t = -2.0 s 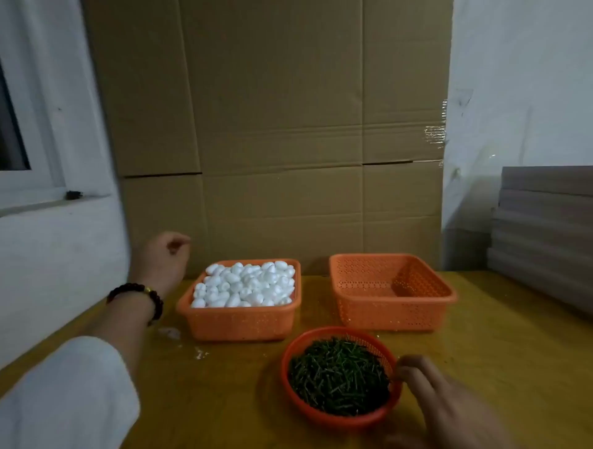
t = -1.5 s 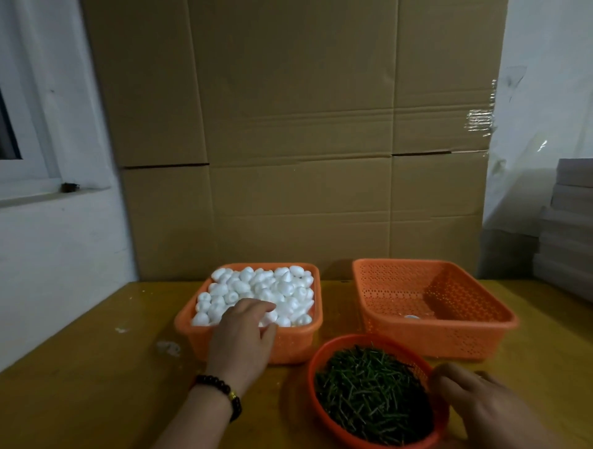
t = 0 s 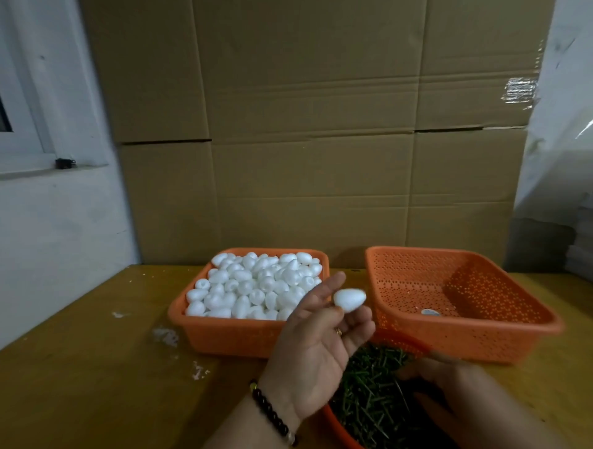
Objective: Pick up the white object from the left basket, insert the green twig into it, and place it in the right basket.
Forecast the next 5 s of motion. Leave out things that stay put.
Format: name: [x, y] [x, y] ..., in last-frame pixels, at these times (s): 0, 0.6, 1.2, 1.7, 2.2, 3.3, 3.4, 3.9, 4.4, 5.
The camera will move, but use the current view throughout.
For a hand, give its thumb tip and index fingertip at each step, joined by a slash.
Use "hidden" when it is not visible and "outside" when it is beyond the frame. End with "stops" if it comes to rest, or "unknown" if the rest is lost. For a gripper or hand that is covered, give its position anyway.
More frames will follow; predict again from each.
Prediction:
white foam bud: [349, 299] [342, 268] [355, 303] [348, 313] [345, 314] [360, 327] [360, 328] [359, 326] [365, 326] [388, 324]
green twig: hidden hidden hidden [383, 310] [370, 311] [378, 331] [379, 332] [378, 330] hidden hidden
left hand: [351, 313]/[353, 276] [344, 267]/[349, 248] [360, 308]/[356, 294] [355, 325]/[355, 303] [355, 326]/[350, 303] [368, 340]/[365, 316] [368, 340]/[368, 317] [369, 340]/[367, 312] [369, 342]/[363, 314] [404, 363]/[373, 303]
right hand: [401, 397]/[384, 383] [409, 389]/[388, 387] [401, 378]/[403, 374] [387, 313]/[389, 311] [383, 314]/[360, 301] [379, 339]/[377, 335] [378, 338]/[377, 337] [377, 339]/[376, 337] [376, 352]/[374, 320] [396, 329]/[381, 310]

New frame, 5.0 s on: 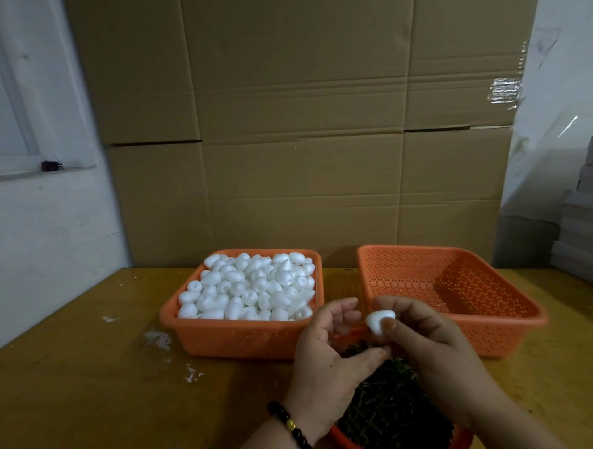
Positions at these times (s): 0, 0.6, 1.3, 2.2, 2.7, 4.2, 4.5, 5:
white foam bud: [379, 321] [417, 291] hidden hidden hidden hidden hidden hidden
white foam bud: hidden hidden hidden hidden hidden [343, 304] [350, 306] [360, 311]
left hand: [395, 359]/[365, 301] [378, 349]/[366, 314] [346, 318]/[354, 305] [287, 291]/[289, 272] [302, 269]/[305, 269] [343, 308]/[351, 289] [347, 307]/[358, 295] [358, 307]/[370, 308]
right hand: [386, 326]/[372, 308] [419, 307]/[413, 296] [370, 362]/[367, 338] [361, 379]/[351, 366] [365, 378]/[358, 371] [383, 342]/[371, 333] [383, 335]/[375, 319] [389, 334]/[387, 324]

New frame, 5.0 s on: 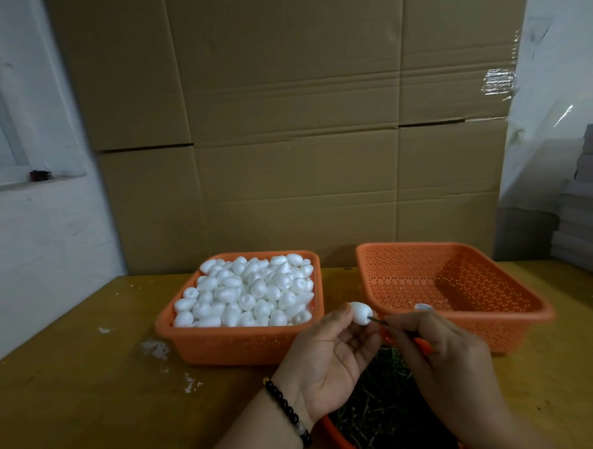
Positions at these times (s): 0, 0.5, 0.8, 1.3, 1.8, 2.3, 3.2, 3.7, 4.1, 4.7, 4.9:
white foam bud: [360, 313] [368, 317] [368, 318] [368, 318] [369, 318] [361, 311] [369, 318] [372, 322] [371, 321] [363, 316] [368, 322]
green twig: [378, 320] [383, 325] [383, 326] [382, 325] [384, 324] [375, 323] [384, 329] [386, 330] [386, 328] [382, 324] [383, 329]
left hand: [357, 309]/[370, 310] [366, 314]/[373, 314] [367, 313]/[372, 314] [367, 313]/[373, 311] [369, 315]/[374, 310] [363, 311]/[366, 297] [368, 316]/[369, 305] [372, 319]/[374, 309] [369, 318]/[372, 307] [366, 312]/[362, 307] [372, 316]/[367, 310]
right hand: [391, 336]/[389, 325] [390, 336]/[388, 328] [388, 336]/[385, 328] [386, 336]/[382, 330] [386, 336]/[382, 329] [380, 341]/[390, 294] [387, 345]/[394, 337] [388, 341]/[392, 336] [388, 339]/[389, 337] [375, 346]/[384, 315] [376, 347]/[380, 314]

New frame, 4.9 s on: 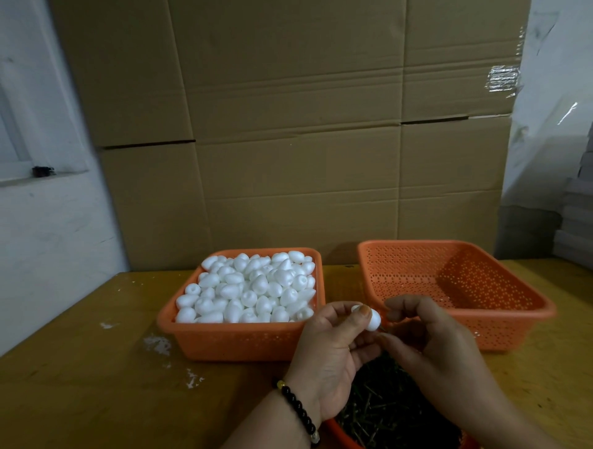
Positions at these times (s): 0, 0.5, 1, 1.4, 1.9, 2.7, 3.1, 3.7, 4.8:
white foam bud: [370, 318] [376, 326] [441, 291] hidden hidden hidden hidden hidden hidden
white foam bud: hidden hidden hidden hidden hidden [283, 311] [294, 290] [343, 290] [330, 278]
left hand: [374, 312]/[369, 307] [372, 303]/[376, 318] [352, 300]/[351, 295] [285, 296]/[276, 286] [297, 305]/[285, 307] [286, 306]/[291, 300] [298, 295]/[304, 283] [340, 289]/[340, 272] [330, 280]/[345, 273]
right hand: [378, 344]/[382, 311] [373, 348]/[376, 319] [445, 306]/[444, 289] [420, 310]/[416, 284] [359, 399]/[345, 335] [368, 375]/[356, 362] [364, 367]/[355, 352] [362, 372]/[356, 350] [371, 360]/[346, 339]

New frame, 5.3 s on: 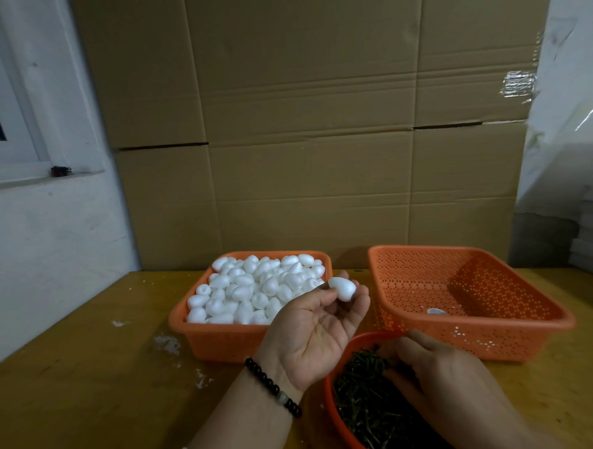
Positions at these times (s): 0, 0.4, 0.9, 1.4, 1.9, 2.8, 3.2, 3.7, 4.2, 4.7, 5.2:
white foam bud: [342, 288] [343, 288] [358, 301] [374, 311] [379, 315] [387, 320] [374, 308] [380, 310] [393, 321] [456, 291] hidden
green twig: hidden hidden [395, 327] [395, 323] [401, 322] [404, 327] [393, 321] [409, 307] [423, 295] [435, 284] hidden
left hand: [346, 292]/[357, 276] [351, 287]/[354, 284] [362, 304]/[369, 296] [381, 319]/[380, 306] [387, 322]/[386, 308] [393, 326]/[394, 313] [380, 315]/[380, 296] [387, 321]/[373, 289] [402, 330]/[393, 302] [385, 306]/[364, 284] [318, 293]/[334, 284]
right hand: [390, 404]/[382, 370] [379, 390]/[390, 364] [399, 346]/[401, 329] [403, 338]/[411, 325] [403, 340]/[413, 329] [404, 340]/[411, 333] [402, 340]/[415, 307] [410, 332]/[408, 304] [398, 354]/[389, 313] [456, 312]/[453, 284] [430, 335]/[413, 300]

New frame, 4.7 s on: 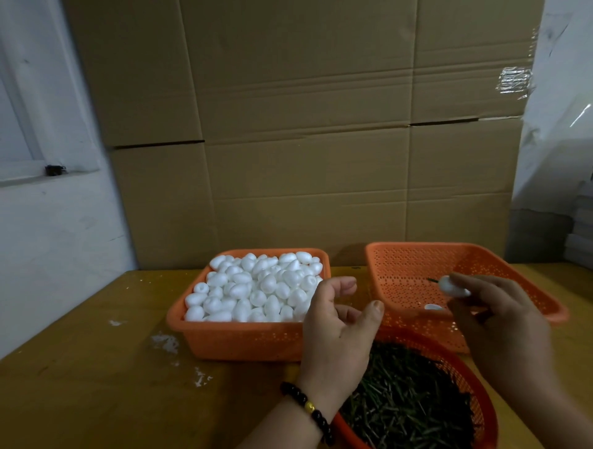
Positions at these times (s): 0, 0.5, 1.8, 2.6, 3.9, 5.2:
white foam bud: hidden hidden [276, 271] [346, 284] [368, 306] [361, 286]
left hand: [383, 302]/[362, 280] [316, 290]/[331, 281] [271, 273]/[281, 258] [344, 279]/[362, 280] [375, 318]/[378, 291] [363, 288]/[367, 277]
right hand: [453, 308]/[450, 279] [428, 331]/[411, 296] [384, 357]/[361, 336] [397, 361]/[386, 350] [418, 320]/[407, 307] [414, 316]/[404, 316]

